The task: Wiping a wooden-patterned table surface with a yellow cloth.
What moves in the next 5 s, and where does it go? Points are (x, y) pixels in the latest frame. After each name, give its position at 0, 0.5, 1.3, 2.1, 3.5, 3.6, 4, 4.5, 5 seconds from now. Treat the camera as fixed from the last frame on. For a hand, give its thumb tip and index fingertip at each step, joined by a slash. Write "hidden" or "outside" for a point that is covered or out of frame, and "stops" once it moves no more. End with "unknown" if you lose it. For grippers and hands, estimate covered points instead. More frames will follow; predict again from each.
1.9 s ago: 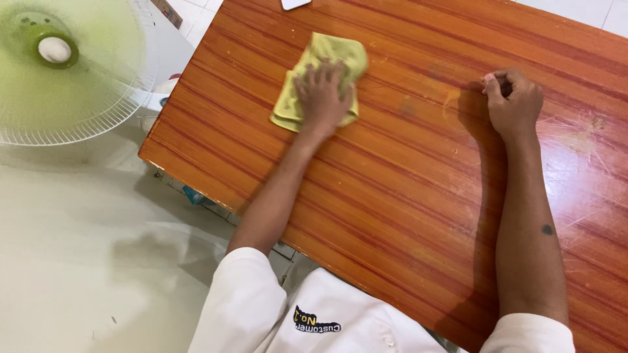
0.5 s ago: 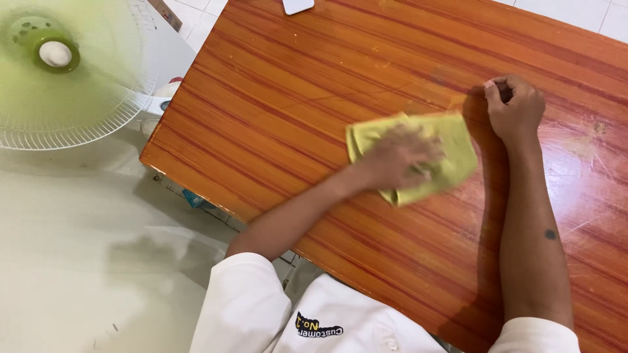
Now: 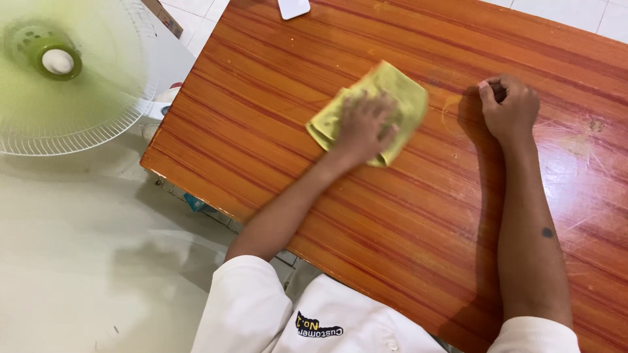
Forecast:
yellow cloth: (371, 114) (406, 154) (372, 113) (373, 115) (366, 113) (371, 119) (401, 147) (366, 114) (370, 113)
left hand: (398, 128)/(396, 103) (425, 176)/(438, 147) (395, 128)/(398, 101) (397, 130)/(398, 103) (393, 126)/(392, 97) (398, 131)/(397, 103) (418, 163)/(426, 139) (394, 126)/(391, 100) (393, 130)/(394, 116)

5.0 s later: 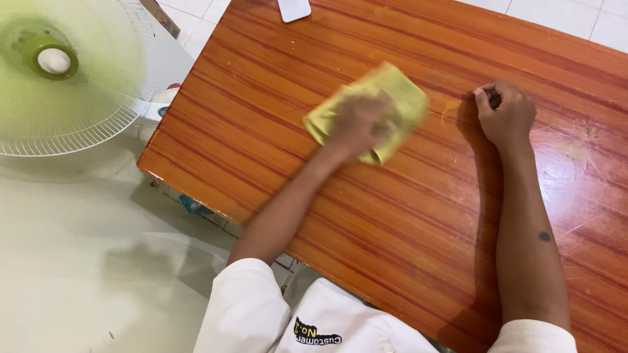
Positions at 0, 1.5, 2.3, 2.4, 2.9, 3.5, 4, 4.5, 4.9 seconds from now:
yellow cloth: (369, 114) (380, 130) (398, 150) stops
left hand: (391, 132)/(393, 118) (405, 147)/(406, 117) (416, 170)/(426, 139) stops

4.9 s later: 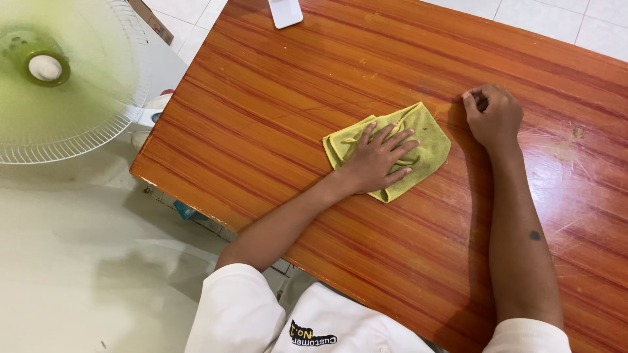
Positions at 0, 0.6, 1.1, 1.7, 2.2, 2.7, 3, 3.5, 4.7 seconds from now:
yellow cloth: (390, 152) (390, 151) (390, 152) (390, 152) (390, 151) (389, 152) (389, 152) (389, 152) (399, 195)
left hand: (409, 172)/(417, 141) (409, 171)/(417, 141) (409, 172)/(417, 142) (409, 172)/(417, 141) (409, 172)/(416, 141) (408, 172)/(416, 142) (408, 172)/(416, 142) (408, 173)/(415, 142) (415, 225)/(428, 191)

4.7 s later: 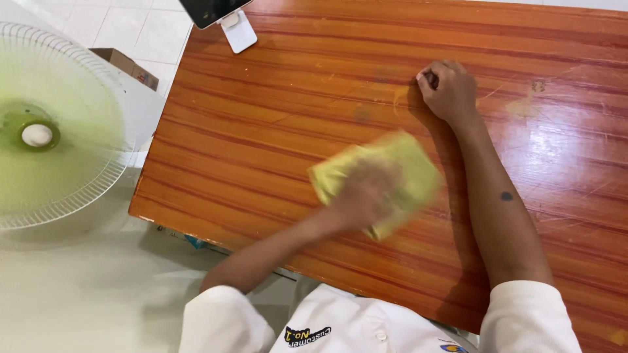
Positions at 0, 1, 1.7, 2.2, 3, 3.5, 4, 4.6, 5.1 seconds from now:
yellow cloth: (377, 183) (399, 216) (377, 150) (311, 211) (440, 224) (576, 183) (452, 221) (467, 204) (546, 174)
left hand: (394, 209)/(399, 173) (407, 245)/(426, 218) (321, 118)/(303, 97) (303, 95)/(303, 84) (299, 96)/(305, 97) (372, 118)/(373, 118) (378, 118)/(380, 120) stops
right hand: (420, 75)/(427, 75) (424, 78)/(429, 78) (412, 88)/(427, 93) (316, 216)/(315, 177) (422, 231)/(427, 215) (531, 166)/(559, 166) (426, 234)/(433, 211) (441, 214)/(447, 191) (510, 167)/(529, 150)

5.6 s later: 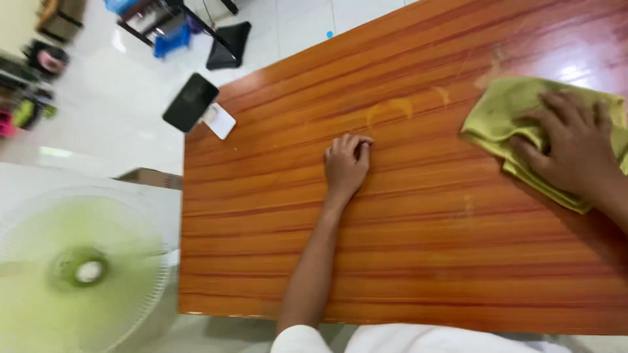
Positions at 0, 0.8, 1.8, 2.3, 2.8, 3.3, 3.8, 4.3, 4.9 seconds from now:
yellow cloth: (549, 137) (551, 111) (499, 122) (625, 71) (485, 137) (485, 149) (601, 75) (554, 100) (478, 143)
right hand: (507, 154)/(512, 126) (503, 137)/(513, 104) (469, 154)/(473, 126) (572, 84)/(598, 59) (470, 163)/(472, 136) (469, 175)/(470, 146) (545, 99)/(569, 71) (515, 126)/(525, 99) (473, 175)/(464, 146)

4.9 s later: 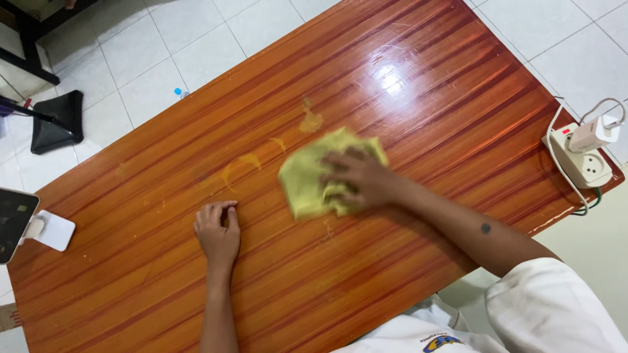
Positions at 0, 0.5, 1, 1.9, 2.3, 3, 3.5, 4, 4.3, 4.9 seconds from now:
yellow cloth: (332, 174) (317, 217) (361, 129) (282, 280) (372, 30) (298, 85) (292, 98) (246, 167) (236, 179) (189, 193)
left hand: (232, 207)/(235, 204) (233, 208)/(235, 204) (232, 206)/(234, 203) (228, 204)/(229, 201) (229, 203)/(231, 201) (225, 203)/(227, 200) (221, 200)/(211, 191) (256, 217)/(241, 189) (257, 211)/(240, 190) (211, 208)/(179, 189)
right hand: (334, 202)/(321, 179) (325, 246)/(308, 225) (341, 163)/(340, 139) (314, 287)/(287, 277) (340, 42)/(352, 22) (290, 105)/(284, 85) (280, 135)/(278, 106) (272, 175)/(269, 170) (268, 158)/(256, 148) (275, 139)/(272, 127)

